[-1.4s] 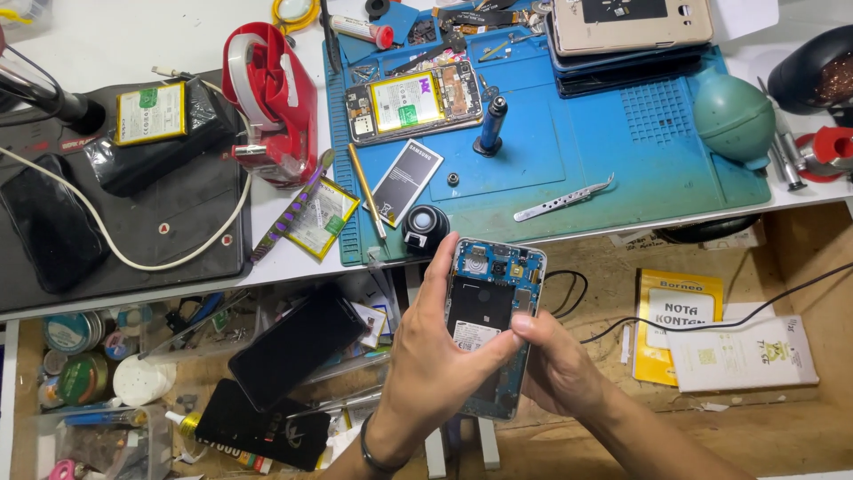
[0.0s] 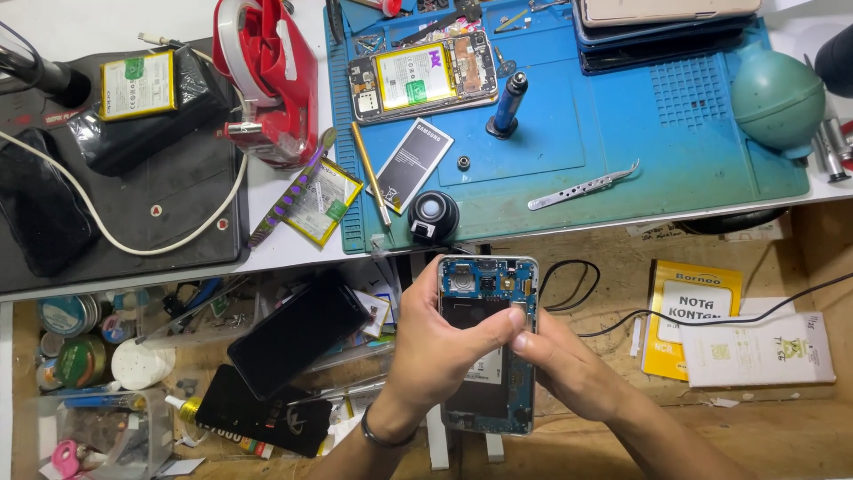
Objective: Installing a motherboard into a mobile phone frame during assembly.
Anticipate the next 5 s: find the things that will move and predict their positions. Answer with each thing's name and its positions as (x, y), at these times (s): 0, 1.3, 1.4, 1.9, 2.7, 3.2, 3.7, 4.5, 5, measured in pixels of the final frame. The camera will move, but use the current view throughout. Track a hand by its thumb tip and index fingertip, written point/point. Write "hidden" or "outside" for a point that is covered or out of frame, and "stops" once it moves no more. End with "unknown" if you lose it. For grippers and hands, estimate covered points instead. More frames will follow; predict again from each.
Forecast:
white phone frame: (486, 344) (479, 356) stops
blue L-shaped motherboard: (521, 317) (515, 331) stops
left hand: (521, 309)/(498, 279) (512, 324)/(490, 294) stops
right hand: (511, 336)/(470, 302) (538, 328)/(515, 347) (538, 326)/(517, 348) (541, 327)/(519, 350) (535, 326)/(513, 348) (539, 328)/(513, 350) stops

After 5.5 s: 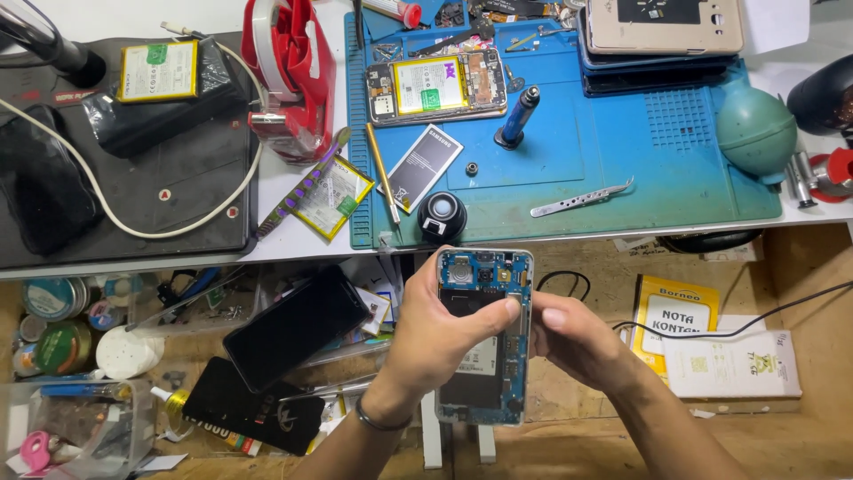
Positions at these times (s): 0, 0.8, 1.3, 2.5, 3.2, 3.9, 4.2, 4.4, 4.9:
white phone frame: (484, 336) (528, 295) (532, 311) (519, 310) (522, 333) (527, 342) (530, 340) (532, 337) (529, 319)
blue L-shaped motherboard: (514, 315) (562, 278) (561, 299) (547, 305) (552, 308) (544, 314) (548, 312) (550, 309) (558, 303)
left hand: (516, 300)/(498, 266) (517, 294)/(465, 218) (544, 315)/(527, 291) (539, 324)/(530, 318) (513, 292)/(505, 255) (503, 292)/(498, 255) (500, 287)/(492, 263) (504, 283)/(496, 261) (567, 332)/(550, 306)
right hand: (544, 315)/(488, 315) (604, 267)/(515, 255) (597, 268)/(496, 265) (594, 287)/(481, 276) (602, 276)/(502, 247) (585, 276)/(472, 311) (592, 271)/(490, 246) (596, 267)/(495, 244) (610, 279)/(530, 226)

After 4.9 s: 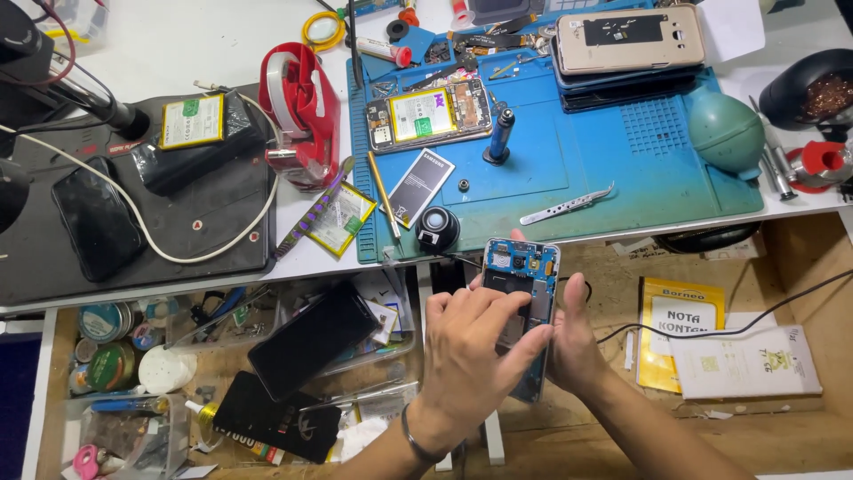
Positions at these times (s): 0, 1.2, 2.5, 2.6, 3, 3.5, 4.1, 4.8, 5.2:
white phone frame: (514, 319) (511, 317) (509, 317) (508, 317) (510, 316) (511, 317) (511, 318) (523, 316) (538, 305)
blue L-shaped motherboard: (540, 303) (528, 312) (523, 313) (522, 313) (523, 311) (522, 312) (519, 314) (510, 307) (396, 251)
left hand: (547, 327)/(530, 304) (529, 325)/(523, 314) (522, 329)/(512, 315) (520, 329)/(510, 315) (520, 327)/(506, 315) (517, 327)/(506, 313) (518, 330)/(507, 316) (508, 325)/(492, 313) (405, 284)/(378, 272)
right hand: (582, 276)/(513, 234) (556, 294)/(519, 242) (548, 294)/(518, 240) (549, 294)/(516, 239) (550, 293)/(520, 239) (554, 293)/(517, 241) (554, 294)/(516, 242) (569, 282)/(524, 236) (602, 259)/(506, 255)

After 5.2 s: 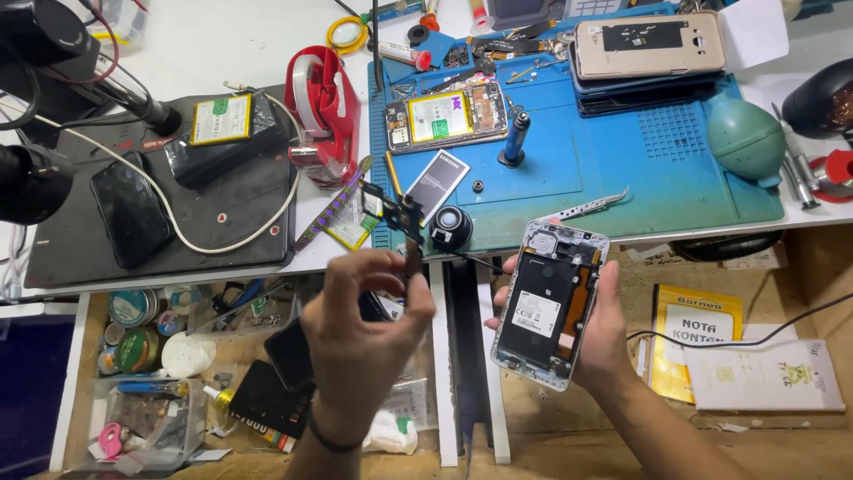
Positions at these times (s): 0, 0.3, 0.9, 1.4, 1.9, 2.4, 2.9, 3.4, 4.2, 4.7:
white phone frame: (549, 305) (568, 306) (570, 317) (539, 331) (518, 325) (513, 328) stops
blue L-shaped motherboard: (412, 247) (404, 198) (418, 196) stops
left hand: (419, 278)/(394, 265) (405, 207)/(393, 197) (438, 213)/(430, 211) (520, 316)/(523, 295) (494, 308)/(492, 283) (498, 312)/(488, 291) (504, 326)/(485, 305) (511, 347)/(484, 315) (507, 334)/(485, 308) (499, 325)/(488, 295)
right hand: (615, 261)/(519, 255) (633, 256)/(526, 259) (651, 253)/(517, 278) (606, 270)/(512, 251) (554, 286)/(517, 265) (540, 284)/(509, 264) (539, 288)/(512, 268) (541, 298)/(515, 278) (539, 293)/(508, 272) (537, 291)/(508, 263)

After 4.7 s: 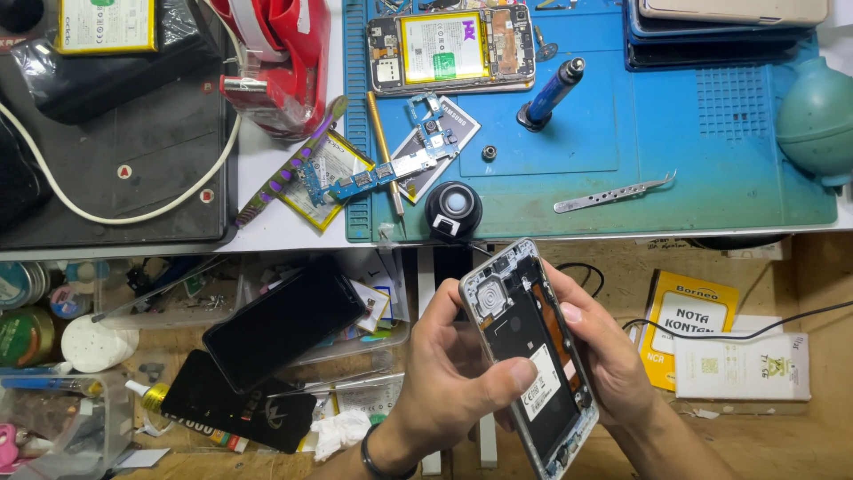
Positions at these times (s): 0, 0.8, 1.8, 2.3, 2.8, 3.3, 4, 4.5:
white phone frame: (530, 357) (524, 344) (505, 347) (516, 353) stops
left hand: (529, 367)/(504, 310) (503, 333)/(502, 285) (498, 324)/(503, 304) (511, 340)/(508, 337) (507, 338)/(507, 332) (511, 344)/(504, 341) (508, 340)/(503, 333) (509, 343)/(509, 335)
right hand: (564, 306)/(521, 259) (574, 308)/(544, 250) (567, 291)/(544, 265) (552, 295)/(545, 275) (559, 297)/(544, 273) (553, 297)/(545, 277) stops

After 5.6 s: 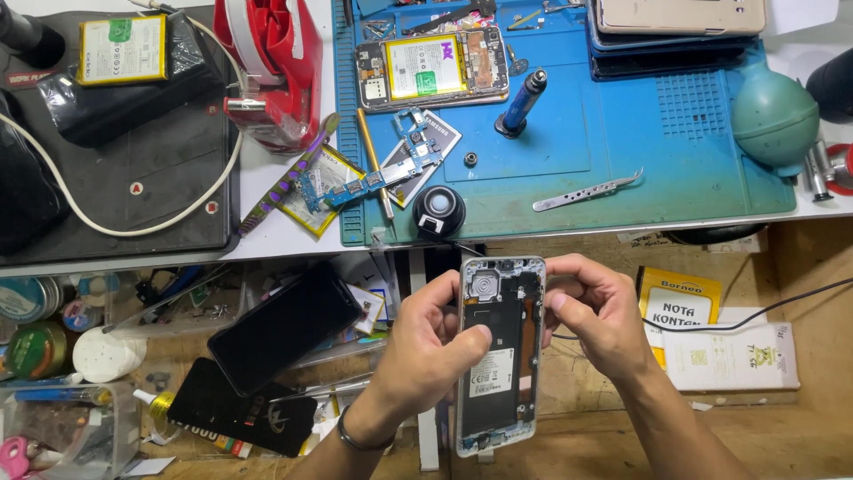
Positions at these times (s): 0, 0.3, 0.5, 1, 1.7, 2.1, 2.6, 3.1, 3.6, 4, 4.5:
left hand: (489, 331)/(494, 311) (490, 335)/(493, 322) (493, 336)/(491, 329) (499, 342)/(491, 336) (488, 326)/(488, 315) (492, 333)/(490, 325) (499, 340)/(493, 334) (489, 324)/(497, 300) (485, 322)/(501, 282) (489, 329)/(497, 305) (492, 333)/(488, 326)
right hand: (549, 298)/(530, 280) (547, 297)/(530, 281) (545, 297)/(530, 279) (539, 293)/(529, 282) (549, 294)/(528, 267) (539, 294)/(525, 271) (534, 291)/(522, 277) (545, 294)/(524, 267) (560, 299)/(533, 268) (557, 307)/(540, 267) (538, 303)/(528, 267)

